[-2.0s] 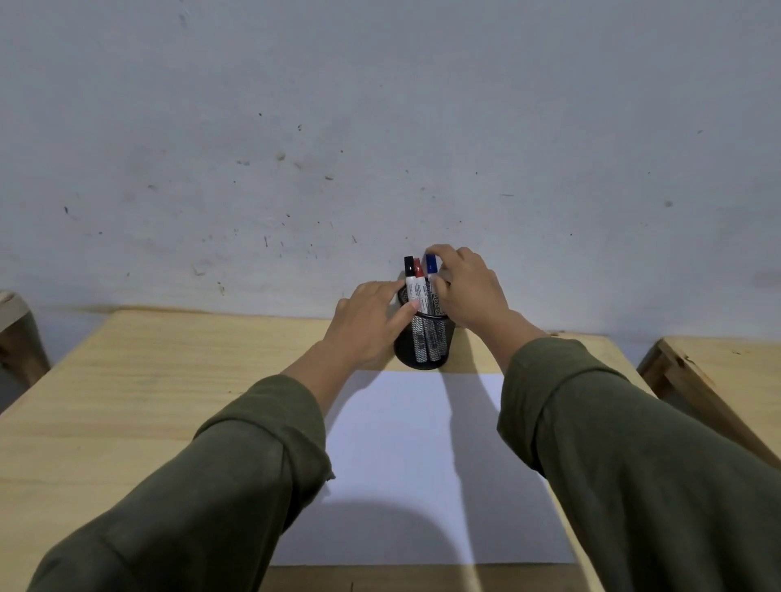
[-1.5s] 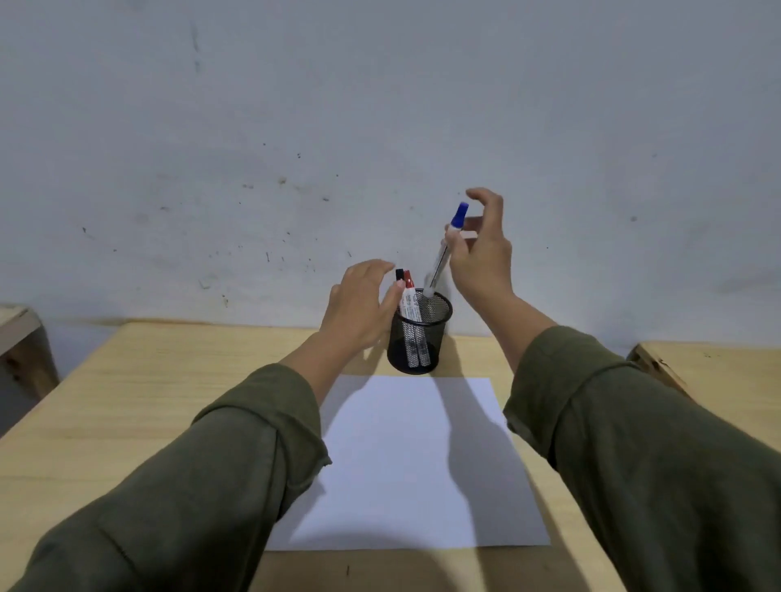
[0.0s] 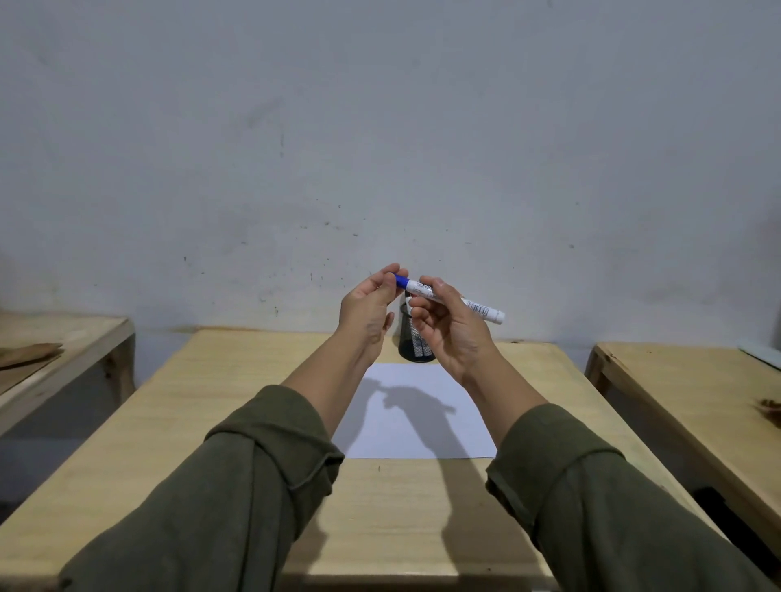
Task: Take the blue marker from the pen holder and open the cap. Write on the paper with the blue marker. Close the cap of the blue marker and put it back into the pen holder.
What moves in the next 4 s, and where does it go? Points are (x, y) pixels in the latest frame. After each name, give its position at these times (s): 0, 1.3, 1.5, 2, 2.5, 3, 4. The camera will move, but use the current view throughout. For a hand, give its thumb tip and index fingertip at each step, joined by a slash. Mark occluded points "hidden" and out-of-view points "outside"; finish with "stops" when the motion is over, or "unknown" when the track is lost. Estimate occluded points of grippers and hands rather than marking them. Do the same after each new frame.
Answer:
blue marker: (451, 300) (387, 384) (380, 397) (363, 410) (357, 416) (364, 407) (421, 344)
blue marker cap: (400, 281) (294, 405) (290, 408) (291, 412) (291, 412) (291, 412) (361, 346)
left hand: (394, 275)/(405, 271) (302, 404)/(302, 398) (302, 406)/(294, 393) (315, 449)/(278, 399) (316, 450)/(277, 399) (322, 441)/(284, 391) (357, 341)/(359, 343)
right hand: (432, 280)/(421, 282) (363, 374)/(357, 371) (356, 386)/(352, 381) (340, 414)/(336, 422) (335, 420)/(333, 426) (342, 412)/(339, 419) (395, 340)/(392, 340)

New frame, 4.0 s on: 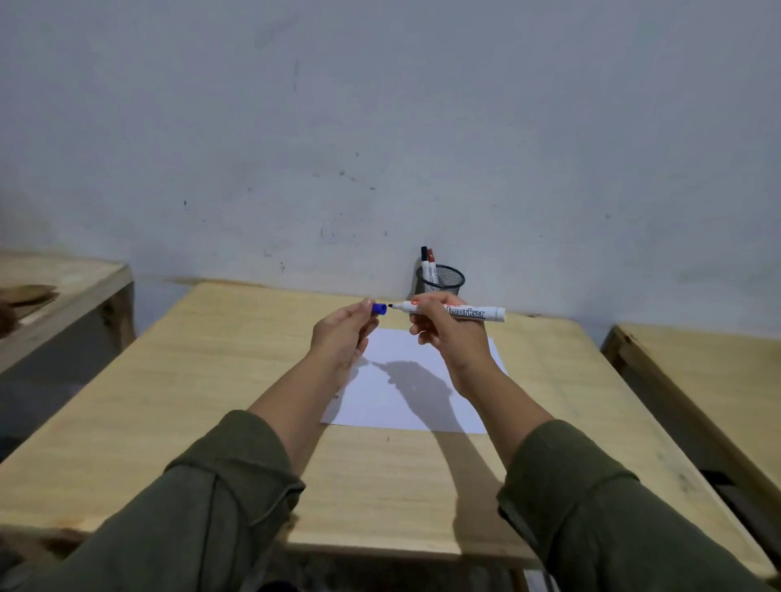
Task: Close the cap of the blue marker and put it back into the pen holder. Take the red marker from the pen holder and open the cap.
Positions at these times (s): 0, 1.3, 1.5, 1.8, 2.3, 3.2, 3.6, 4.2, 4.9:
blue marker: (448, 311) (427, 292) (441, 298) (457, 256) (453, 248) (439, 278) stops
red marker: (433, 273) (433, 273) (433, 273) (433, 273) (433, 273) (441, 278) (449, 252) (462, 292) (494, 284)
blue marker cap: (378, 309) (390, 282) (413, 256) (455, 211) (456, 221) (437, 253) stops
red marker cap: (431, 255) (431, 255) (431, 255) (431, 255) (431, 255) (439, 252) (457, 227) (434, 251) (432, 259)
left hand: (373, 304)/(376, 306) (382, 273)/(390, 272) (405, 248)/(415, 241) (440, 228)/(433, 223) (434, 268)/(420, 256) (434, 273)/(419, 264) (427, 257)/(414, 252) (430, 243)/(436, 240) (423, 254)/(436, 241)
right hand: (416, 306)/(413, 305) (450, 289)/(427, 286) (450, 289)/(444, 293) (454, 258)/(460, 230) (450, 255)/(451, 206) (439, 264)/(435, 244) (451, 240)/(464, 216) (445, 262)/(449, 246) (463, 257)/(441, 255)

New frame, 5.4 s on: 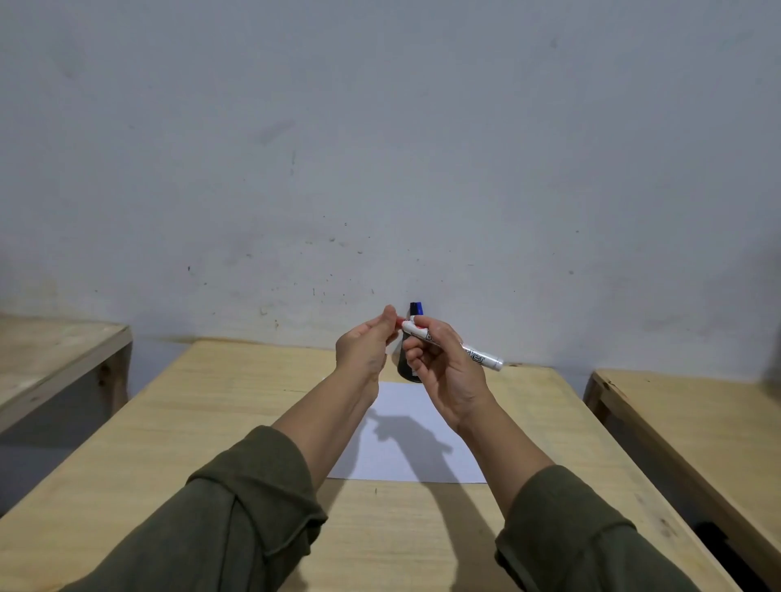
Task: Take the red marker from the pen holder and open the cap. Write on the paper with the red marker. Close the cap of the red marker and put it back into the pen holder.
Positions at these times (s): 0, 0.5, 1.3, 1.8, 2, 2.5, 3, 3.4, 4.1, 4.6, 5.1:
red marker: (449, 344) (420, 367) (373, 406) (354, 426) (350, 429) (350, 429) (363, 423) (394, 393) (439, 360) (452, 372) (417, 347)
red marker cap: (399, 322) (352, 364) (291, 418) (290, 421) (290, 421) (290, 421) (289, 421) (326, 388) (392, 352) (404, 361) (378, 322)
left hand: (397, 305)/(401, 318) (317, 365)/(316, 360) (303, 423)/(290, 403) (311, 459)/(275, 414) (310, 459)/(275, 413) (310, 459)/(274, 413) (299, 430)/(293, 402) (320, 383)/(326, 379) (388, 341)/(392, 350) (399, 357)/(400, 356) (375, 317)/(381, 312)
right hand: (426, 323)/(411, 321) (395, 358)/(394, 350) (361, 390)/(355, 390) (339, 431)/(333, 434) (337, 434)/(329, 439) (336, 438)/(327, 444) (345, 420)/(339, 416) (379, 384)/(372, 380) (411, 354)/(409, 354) (424, 355)/(417, 359) (421, 341)/(406, 339)

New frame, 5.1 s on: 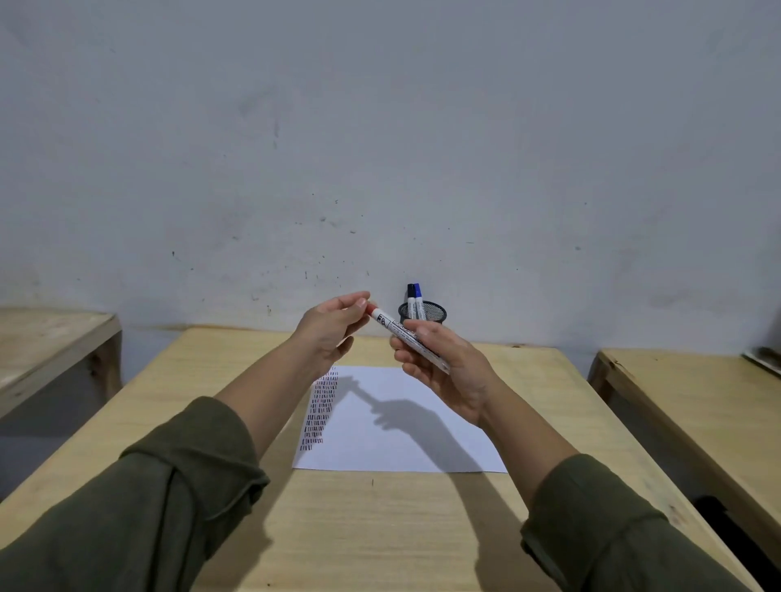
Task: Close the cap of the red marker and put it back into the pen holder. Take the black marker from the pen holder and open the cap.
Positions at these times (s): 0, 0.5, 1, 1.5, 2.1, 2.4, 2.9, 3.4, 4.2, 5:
red marker: (409, 339) (425, 296) (434, 275) (426, 309) (423, 317) stops
black marker: (412, 308) (412, 308) (412, 308) (412, 308) (413, 317) (420, 317) (437, 278) (424, 320) (432, 336) (402, 394)
red marker cap: (370, 309) (422, 260) (437, 249) (424, 285) stops
black marker cap: (411, 290) (411, 290) (411, 290) (411, 290) (411, 290) (420, 291) (430, 238) (373, 295) (376, 314) (283, 413)
left hand: (367, 302)/(374, 297) (400, 284)/(391, 278) (417, 304)/(402, 292) (415, 311)/(404, 298) (415, 312)/(404, 298) (416, 312)/(402, 299) (413, 252)/(415, 243) (388, 283)/(382, 291) (374, 308)/(380, 301) (290, 414)/(290, 410)
right hand: (417, 328)/(400, 325) (424, 308)/(436, 255) (430, 286)/(435, 240) (424, 307)/(422, 280) (422, 296)/(409, 279) (417, 303)/(421, 287) (433, 254)/(454, 237) (441, 311)/(419, 299) (418, 316)/(400, 315) (379, 377)/(374, 384)

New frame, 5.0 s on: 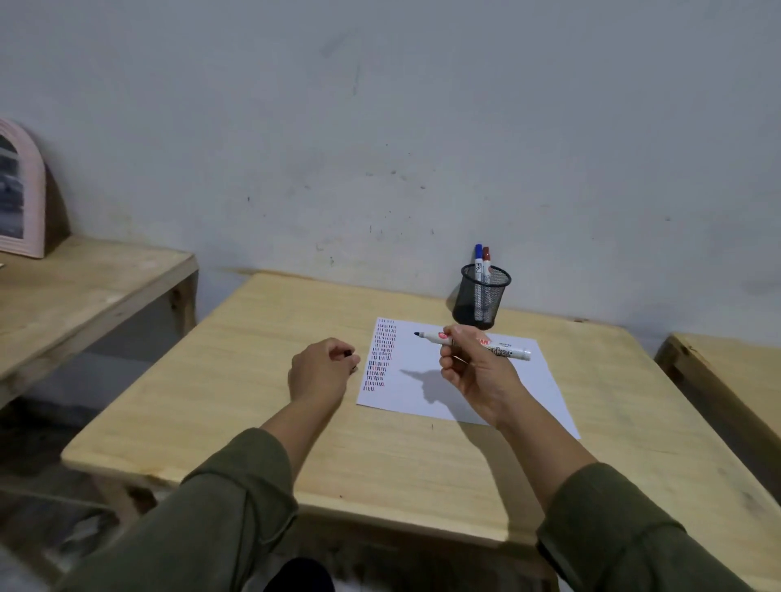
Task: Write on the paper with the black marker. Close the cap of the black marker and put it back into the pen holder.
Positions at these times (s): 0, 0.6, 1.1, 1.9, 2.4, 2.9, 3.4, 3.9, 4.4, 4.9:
black marker: (472, 345) (428, 358) (420, 367) (419, 367) (423, 366) (456, 352) (494, 319) (497, 310) (513, 306) (494, 282)
black marker cap: (349, 354) (350, 365) (350, 365) (350, 365) (350, 365) (368, 350) (424, 306) (441, 298) (453, 288) (451, 248)
left hand: (355, 356)/(356, 352) (367, 391)/(332, 344) (367, 392)/(332, 341) (367, 391)/(331, 340) (366, 390)/(335, 342) (364, 338)/(372, 336) (418, 302)/(420, 299) (435, 293)/(439, 291) (448, 280)/(450, 280) (444, 248)/(454, 234)
right hand: (448, 327)/(443, 333) (399, 360)/(396, 364) (396, 372)/(393, 384) (393, 373)/(387, 376) (395, 370)/(390, 378) (431, 337)/(418, 336) (459, 308)/(457, 308) (465, 299)/(462, 301) (474, 286)/(474, 292) (520, 258)/(478, 265)

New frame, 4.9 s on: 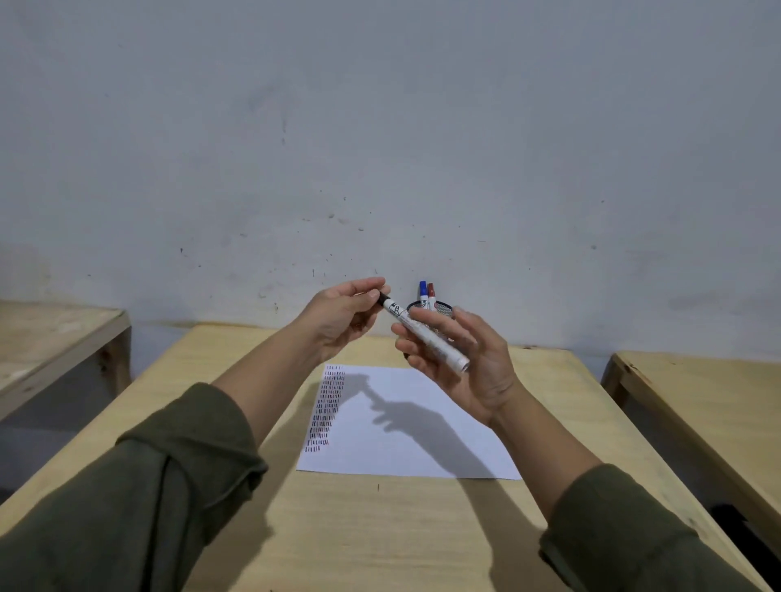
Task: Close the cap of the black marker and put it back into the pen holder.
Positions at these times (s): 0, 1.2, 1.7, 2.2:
black marker: (422, 332) (442, 301) (435, 316) (436, 314)
black marker cap: (381, 298) (444, 274) (433, 289) (433, 286)
left hand: (377, 296)/(386, 282) (426, 315)/(417, 297) (426, 315)/(419, 295) (424, 308)/(419, 289)
right hand: (444, 307)/(407, 315) (442, 302)/(442, 265) (437, 307)/(431, 277) (437, 292)/(437, 280)

